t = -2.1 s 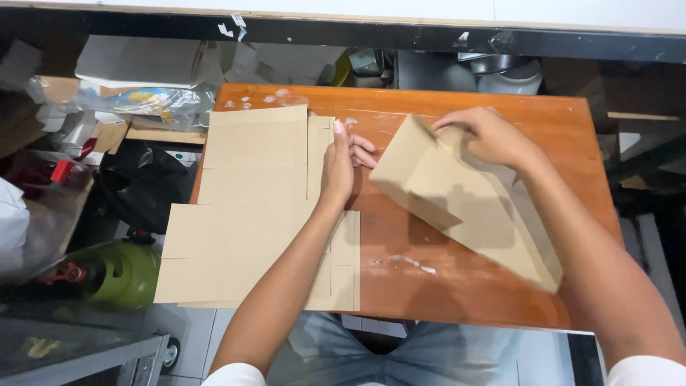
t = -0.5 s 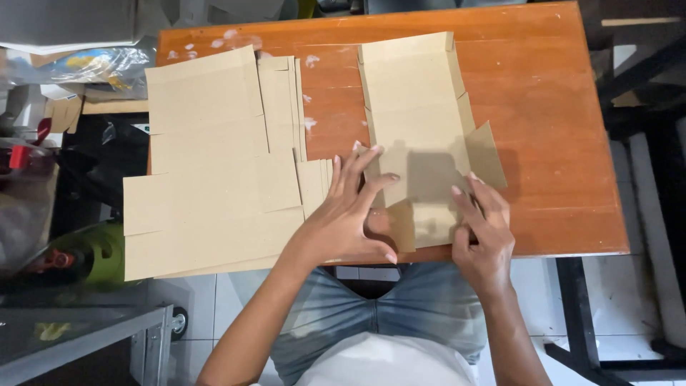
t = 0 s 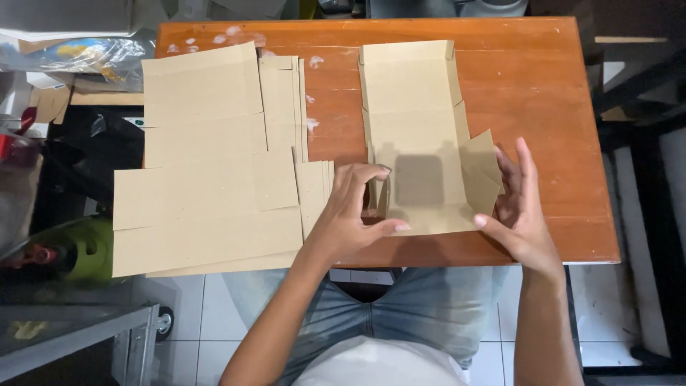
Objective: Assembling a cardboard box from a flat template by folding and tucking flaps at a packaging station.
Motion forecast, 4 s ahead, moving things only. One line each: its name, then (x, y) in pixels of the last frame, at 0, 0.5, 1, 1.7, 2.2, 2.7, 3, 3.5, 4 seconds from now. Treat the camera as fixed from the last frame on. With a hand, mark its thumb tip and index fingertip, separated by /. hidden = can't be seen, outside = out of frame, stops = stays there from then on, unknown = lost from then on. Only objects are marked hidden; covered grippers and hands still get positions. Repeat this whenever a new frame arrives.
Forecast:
brown cardboard box folded from a template: (420, 145) (410, 131) (417, 136) (431, 127) (436, 157) (440, 154) (435, 148) (433, 170) (431, 169)
left hand: (408, 231)/(388, 175) (381, 166)/(362, 127) (385, 177)/(364, 122) (387, 153)/(379, 119) (383, 146)/(382, 127) (427, 220)/(393, 118) (421, 218)/(382, 123) (394, 180)/(371, 117) (373, 153)/(372, 128)
right hand: (470, 220)/(520, 142) (461, 167)/(467, 129) (462, 187)/(450, 164) (469, 167)/(473, 124) (481, 158)/(490, 127) (494, 143)/(479, 126) (517, 152)/(477, 121) (462, 173)/(478, 130) (485, 153)/(475, 130)

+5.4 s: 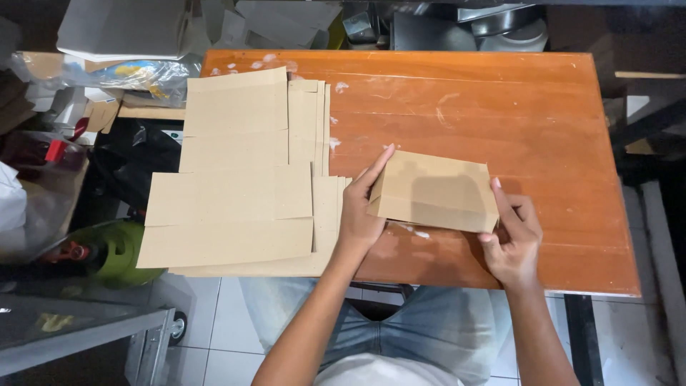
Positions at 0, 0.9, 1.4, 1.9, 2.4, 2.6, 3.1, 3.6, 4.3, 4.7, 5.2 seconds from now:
brown cardboard box folded from a template: (436, 192) (439, 195) (431, 188) (432, 187) (429, 186) (424, 184) (423, 182) (428, 184) stops
left hand: (398, 183)/(387, 145) (388, 248)/(393, 182) (368, 213)/(380, 179) (393, 231)/(378, 185) (372, 212)/(375, 189) (364, 211)/(369, 189) (373, 215)/(379, 190) (374, 211)/(382, 189) (371, 211)/(386, 189) (382, 210)/(388, 189) (384, 214)/(385, 189)
right hand: (482, 236)/(498, 186) (491, 222)/(500, 185) (479, 223)/(493, 189) (479, 220)/(488, 192) (474, 226)/(487, 196) (469, 224)/(483, 198) (473, 214)/(482, 190) (476, 218)/(485, 199) (476, 220)/(486, 197) (473, 218)/(486, 222) (474, 217)/(479, 224)

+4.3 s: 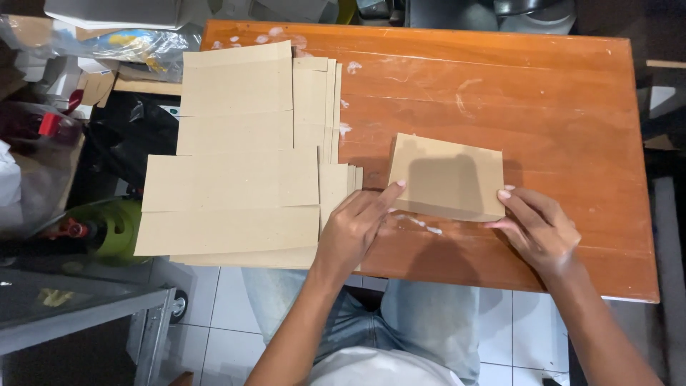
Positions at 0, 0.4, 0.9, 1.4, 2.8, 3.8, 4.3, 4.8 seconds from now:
brown cardboard box folded from a template: (447, 178) (447, 174) (445, 174) (445, 176) (457, 175) (455, 166) stops
left hand: (382, 205)/(400, 183) (393, 205)/(402, 183) (395, 209)/(399, 183) (394, 207)/(398, 184) (391, 198)/(411, 177) (407, 197)/(413, 178) (413, 204)/(407, 134) (420, 221)/(434, 129)
right hand: (493, 218)/(506, 194) (488, 215)/(502, 219) (490, 214)/(494, 221) (504, 214)/(520, 196) (498, 226)/(509, 209) (496, 202)/(508, 193) (500, 208)/(529, 158) (479, 206)/(491, 118)

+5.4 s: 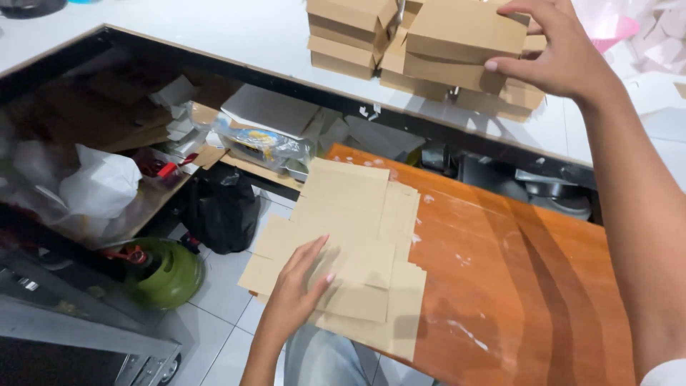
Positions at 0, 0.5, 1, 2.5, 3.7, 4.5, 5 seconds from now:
brown cardboard box folded from a template: (463, 45) (425, 17) (423, 34) hidden hidden hidden (435, 32)
flat brown cardboard template: (332, 241) (328, 243) (327, 240) (499, 312) (497, 295) (498, 294) (504, 299)
left hand: (330, 273)/(328, 237) (277, 281)/(281, 262) (289, 281)/(297, 266) (431, 349)/(423, 359) (459, 370)/(470, 340) (466, 343)/(473, 320) (477, 363)/(484, 301)
right hand: (491, 65)/(501, 15) (451, 26)/outside (438, 48)/(457, 20) outside (478, 369)/(477, 349) (479, 352)/(489, 353) (568, 154)/(607, 113)

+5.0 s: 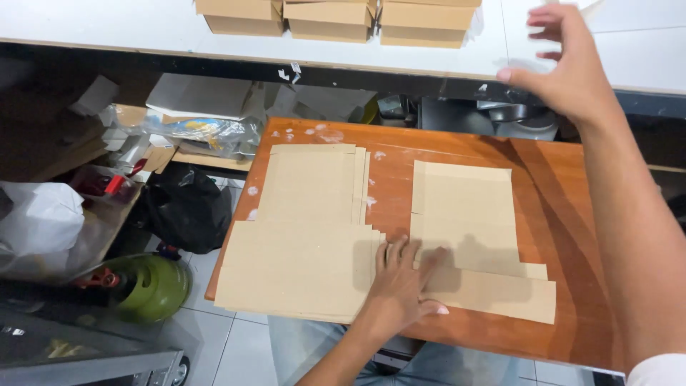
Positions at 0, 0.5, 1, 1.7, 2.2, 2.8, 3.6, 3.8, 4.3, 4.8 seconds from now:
flat brown cardboard template: (467, 241) (335, 284) (304, 249) (270, 236) stops
brown cardboard box with lid: (429, 13) (429, 13) outside (481, 169) (471, 271) (465, 269) (465, 266) (466, 267) (463, 264) (459, 263)
left hand: (446, 312)/(444, 250) (255, 319)/(272, 325) (246, 325)/(256, 308) (355, 302)/(351, 263) (427, 278)/(434, 226) (429, 287)/(412, 228) (417, 263)/(413, 226) (420, 261)/(413, 224) (421, 274)/(426, 239) (425, 290)/(424, 252)
right hand: (499, 76)/(533, 16) (483, 0)/outside outside (516, 204)/(526, 128) (491, 288)/(497, 232) (529, 298)/(494, 233) (506, 280)/(509, 232) (531, 303)/(516, 238) (510, 295)/(516, 255) (492, 305)/(508, 276)

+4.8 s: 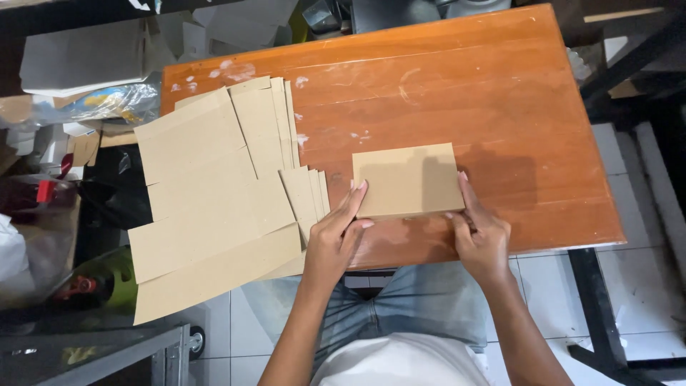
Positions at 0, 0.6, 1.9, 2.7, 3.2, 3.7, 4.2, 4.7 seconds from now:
left hand: (373, 221)/(364, 181) (379, 222)/(369, 186) (379, 217)/(371, 185) (376, 217)/(366, 182) (386, 231)/(347, 179) (405, 246)/(388, 148) (404, 221)/(381, 154) (332, 162)/(373, 130)
right hand: (453, 213)/(464, 180) (468, 211)/(472, 187) (452, 209)/(479, 198) (456, 209)/(458, 180) (462, 222)/(486, 156) (427, 228)/(421, 138) (424, 210)/(421, 132) (427, 205)/(423, 139)

